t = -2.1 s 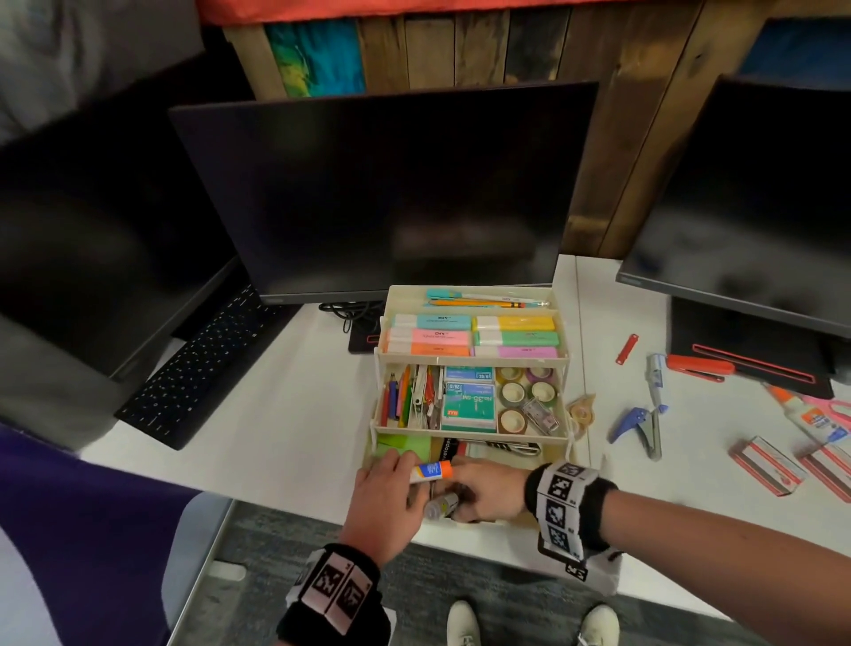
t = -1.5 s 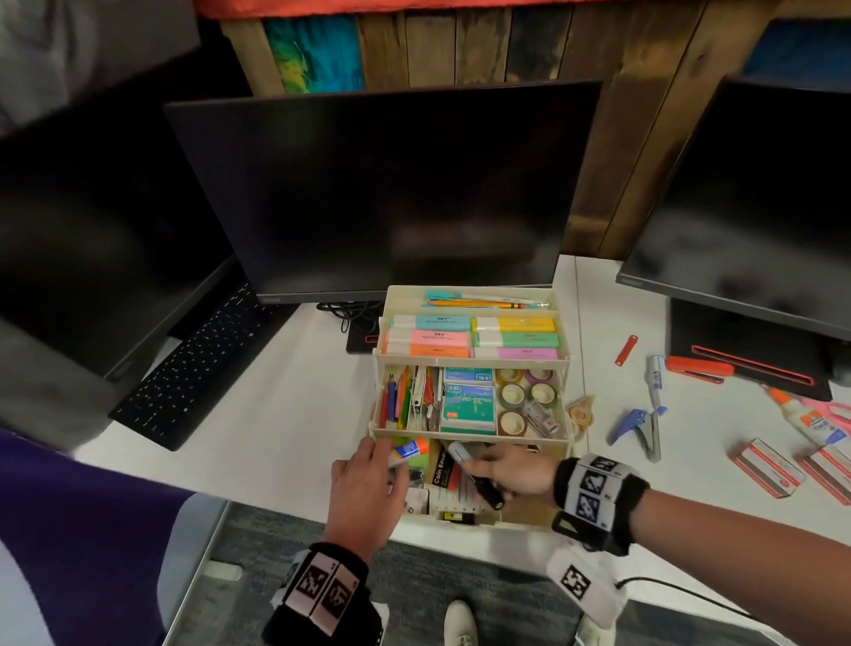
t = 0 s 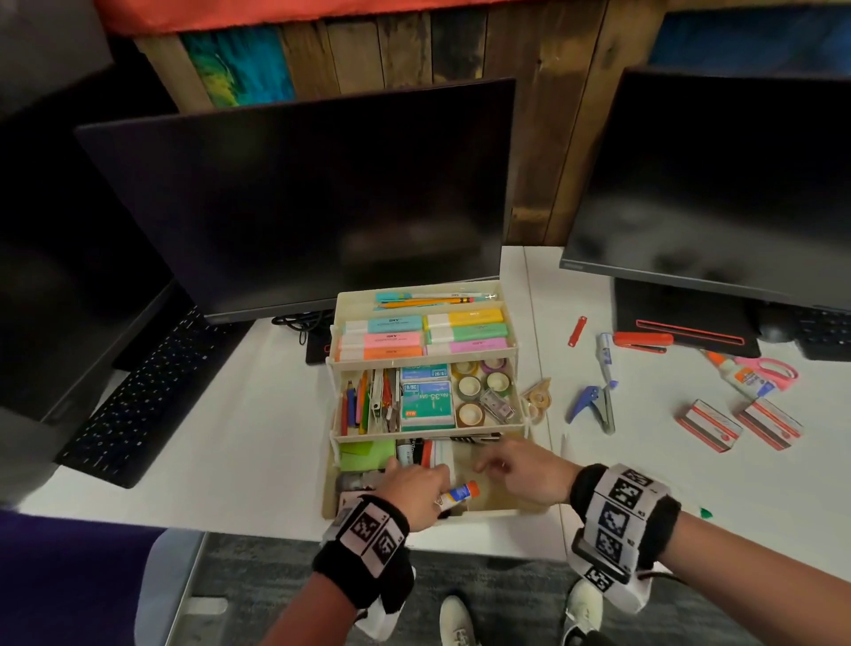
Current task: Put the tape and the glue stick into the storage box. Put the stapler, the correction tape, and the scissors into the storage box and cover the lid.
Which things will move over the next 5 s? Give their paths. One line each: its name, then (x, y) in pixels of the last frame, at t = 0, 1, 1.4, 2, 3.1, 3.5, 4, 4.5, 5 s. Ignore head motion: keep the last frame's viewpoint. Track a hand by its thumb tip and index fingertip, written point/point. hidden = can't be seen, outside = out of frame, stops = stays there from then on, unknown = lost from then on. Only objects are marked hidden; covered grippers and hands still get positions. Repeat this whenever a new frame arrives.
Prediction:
blue stapler: (593, 405) (593, 405) (593, 405) (593, 405) (620, 387) (520, 488) (491, 478) (469, 471) (465, 468)
red stapler: (644, 341) (644, 341) (644, 341) (644, 341) (662, 343) (609, 426) (517, 467) (495, 466) (488, 473)
left hand: (431, 498)/(442, 486) (439, 466)/(449, 472) (573, 430)/(571, 440) (659, 431)/(653, 438) (624, 368)/(610, 375) (551, 467)/(541, 483) (489, 461)/(481, 447) (479, 457)/(470, 442) (462, 451)/(469, 457)
right hand: (492, 467)/(472, 471) (494, 462)/(473, 460) (654, 449)/(635, 446) (697, 441)/(690, 419) (675, 347)/(661, 348) (626, 424)/(621, 422) (528, 459)/(511, 465) (509, 467)/(499, 459) (518, 482)/(509, 477)

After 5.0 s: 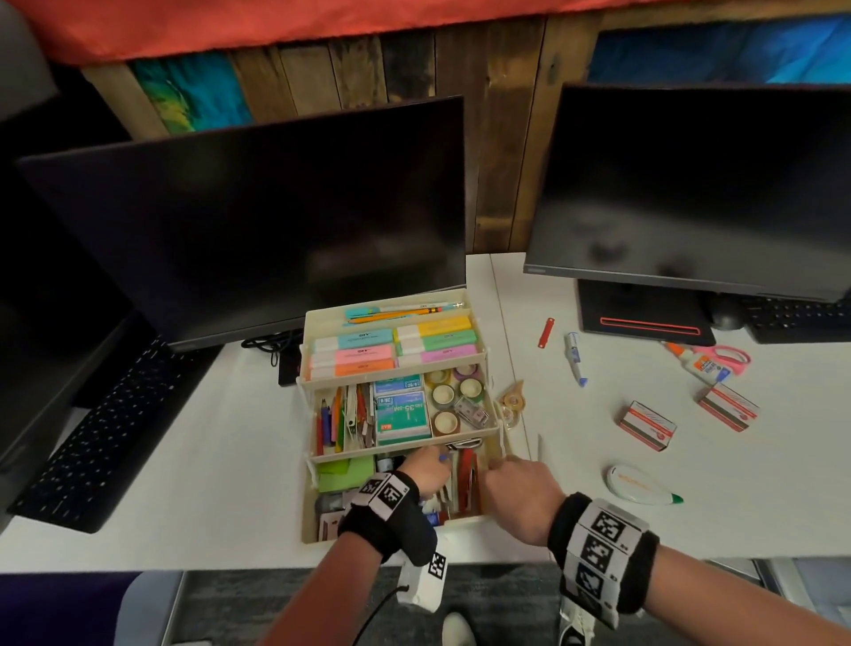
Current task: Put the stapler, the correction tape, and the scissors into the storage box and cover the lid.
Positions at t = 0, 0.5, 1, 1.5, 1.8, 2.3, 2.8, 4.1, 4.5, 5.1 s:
blue stapler: (445, 477) (439, 477) (436, 479) (436, 480) (455, 474) (463, 481) hidden hidden (466, 469) (466, 469)
red stapler: (467, 480) (470, 466) (459, 496) (476, 492) (486, 489) (504, 484) stops
yellow correction tape: (511, 402) (511, 402) (511, 402) (511, 402) (511, 402) (511, 402) (511, 402) (533, 445) (539, 453) (580, 416)
green and white correction tape: (640, 485) (640, 485) (640, 485) (640, 485) (640, 485) (640, 485) (640, 485) (606, 422) (575, 427) (581, 393)
left hand: (441, 461)/(448, 466) (432, 471)/(429, 456) (420, 478)/(434, 458) (413, 479)/(422, 455) (438, 480)/(448, 456) (445, 476)/(453, 455) (576, 433)/(582, 439) (547, 416)/(540, 420) (528, 432)/(547, 418) (598, 371)/(580, 378)
right hand: (496, 485)/(488, 482) (473, 496)/(466, 481) (477, 488)/(461, 458) (467, 468)/(468, 464) (480, 479)/(476, 475) (524, 471)/(501, 449) (613, 444)/(600, 434) (606, 409)/(597, 417) (578, 416)/(561, 421) (727, 407)/(738, 387)

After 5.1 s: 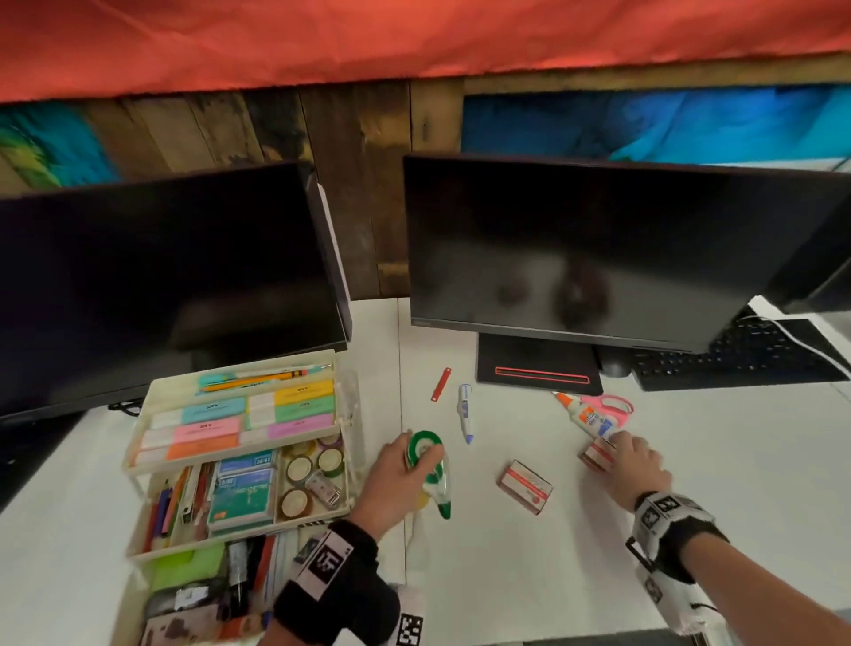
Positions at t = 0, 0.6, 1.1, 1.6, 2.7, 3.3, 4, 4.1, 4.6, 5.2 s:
yellow correction tape: (420, 498) (321, 489) (145, 522) (105, 591) (133, 592) (139, 596) (226, 623) (256, 608) (248, 592) (284, 580)
green and white correction tape: (431, 469) (320, 454) (120, 494) (77, 559) (115, 558) (124, 561) (237, 594) (266, 577) (309, 572) (314, 575)
red and white staple box: (525, 486) (511, 475) (278, 598) (263, 578) (265, 578) (263, 591) (269, 588) stops
red and white staple box: (598, 456) (458, 506) (276, 571) (256, 561) (263, 562) (260, 554) (279, 547) stops
left hand: (445, 445)/(437, 450) (342, 421)/(343, 409) (152, 457)/(169, 439) (113, 518)/(133, 508) (136, 522)/(155, 503) (140, 528)/(161, 505) (244, 565)/(258, 549) (268, 551)/(274, 544) (230, 588)/(272, 548) (271, 570)/(280, 543)
right hand: (601, 465)/(613, 443) (503, 488)/(516, 469) (272, 619)/(263, 573) (272, 585)/(260, 548) (243, 608)/(263, 550) (278, 571)/(272, 556) (310, 556)/(289, 554) (284, 574)/(284, 568) (330, 557)/(334, 533) (325, 574)/(326, 542)

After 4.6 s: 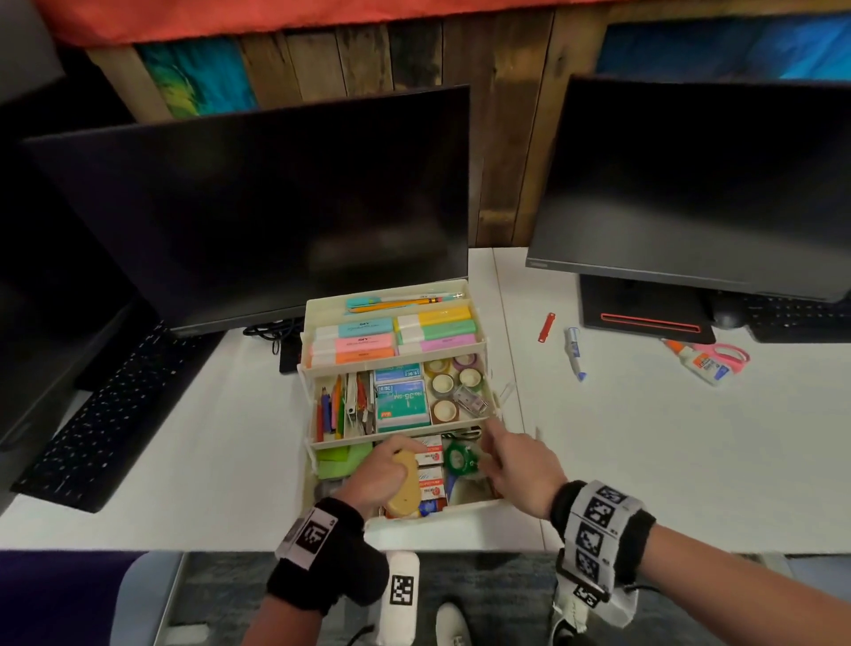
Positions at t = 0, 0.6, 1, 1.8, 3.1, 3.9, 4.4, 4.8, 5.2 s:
yellow correction tape: (403, 485) (425, 481) (436, 476) (471, 461) (472, 450) stops
flat red strip: (547, 326) (547, 326) (547, 326) (547, 326) (547, 326) (547, 326) (542, 335) (547, 344) (537, 297)
left hand: (398, 475)/(428, 447) (427, 466)/(425, 448) (431, 456)/(437, 450) (455, 460)/(452, 451) (447, 463)/(458, 443) (538, 399)/(528, 380) (522, 401)/(515, 387) (550, 340)/(545, 331) (469, 323)/(473, 319)
right hand: (483, 457)/(483, 438) (476, 473)/(470, 449) (473, 468)/(462, 451) (508, 457)/(490, 442) (500, 473)/(487, 459) (694, 366)/(696, 349) (570, 336)/(549, 318) (569, 345)/(549, 318) (547, 299)/(552, 303)

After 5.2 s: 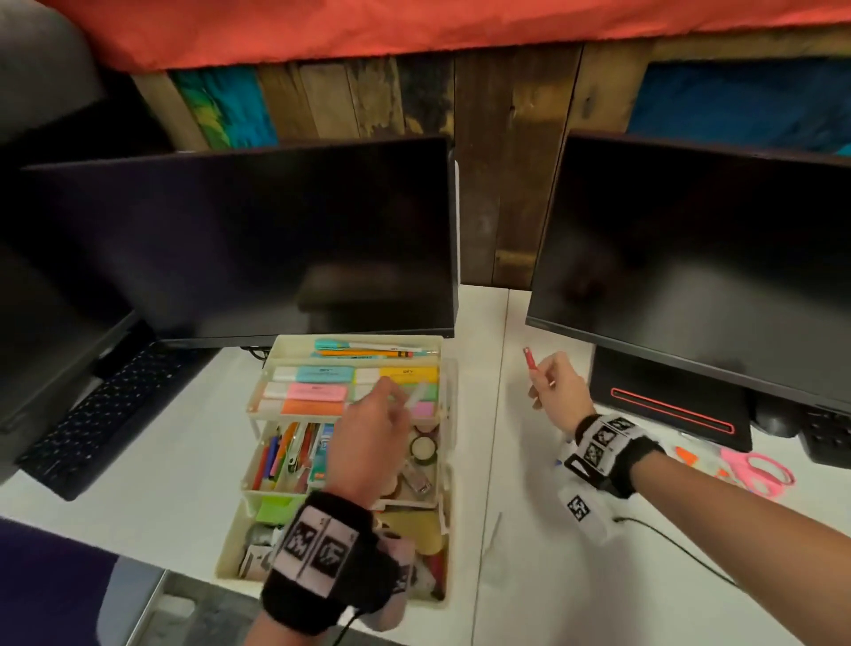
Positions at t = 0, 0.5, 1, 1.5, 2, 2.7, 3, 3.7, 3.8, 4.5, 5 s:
flat red strip: (531, 361) (386, 456) (340, 453) (299, 450) stops
white and blue correction pen: (569, 438) (569, 438) (569, 438) (569, 438) (569, 438) (585, 425) (587, 427) (337, 426) (299, 425) (252, 507) (260, 510)
white glue bottle with orange tip: (705, 465) (705, 465) (705, 465) (705, 465) (701, 469) (685, 471) (674, 487) (469, 557) (426, 577) (375, 524) hidden
translucent plastic nozzle: (493, 553) (493, 553) (493, 553) hidden hidden hidden hidden (269, 455) (223, 457) (166, 534) (180, 535)
left hand: (410, 400)/(414, 397) (285, 451)/(287, 449) (278, 439)/(273, 444) (465, 462)/(458, 474) (499, 521)/(494, 497) (594, 455)/(561, 426) (584, 448)/(560, 437) (328, 445)/(328, 440) (289, 444)/(287, 442) (234, 518)/(234, 519) (246, 521)/(243, 522)
right hand: (535, 370)/(539, 375) (383, 479)/(381, 479) (276, 476)/(291, 458) (489, 450)/(489, 443) (701, 485)/(717, 461) (690, 487)/(692, 473) (667, 493)/(678, 484) (463, 534)/(452, 541) (426, 561)/(414, 552) (409, 590)/(387, 546) (375, 555)/(367, 512)

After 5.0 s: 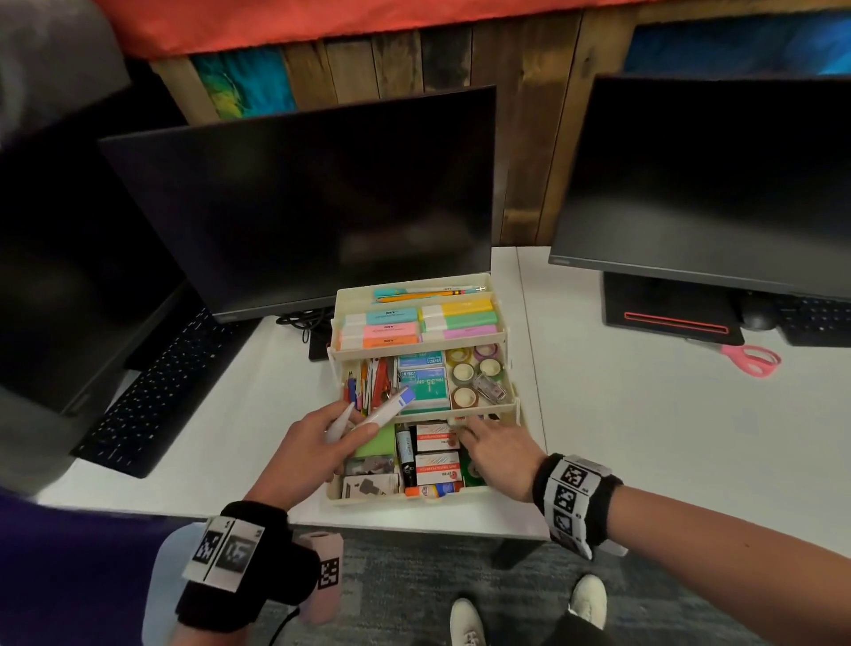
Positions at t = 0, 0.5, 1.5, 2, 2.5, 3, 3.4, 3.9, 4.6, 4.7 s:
white and blue correction pen: (387, 410) (398, 417) (443, 455) (428, 451) (413, 453) (403, 448) stops
translucent plastic nozzle: (339, 424) (349, 425) hidden hidden hidden (362, 436) (429, 453) (511, 475) hidden hidden
left hand: (374, 422)/(369, 427) (385, 427)/(380, 428) (348, 402)/(360, 420) (354, 418)/(366, 444) (352, 424)/(364, 448) (361, 450)/(380, 442) (432, 452)/(432, 431) (504, 475)/(510, 463) (539, 427)/(542, 426) (569, 411)/(570, 415)
right hand: (470, 455)/(452, 426) (444, 452)/(453, 416) (462, 460)/(466, 451) (442, 459)/(451, 460) (410, 451)/(423, 469) (428, 449)/(434, 458) (464, 441)/(463, 449) (545, 434)/(537, 436) (597, 392)/(590, 388) (647, 391)/(646, 378)

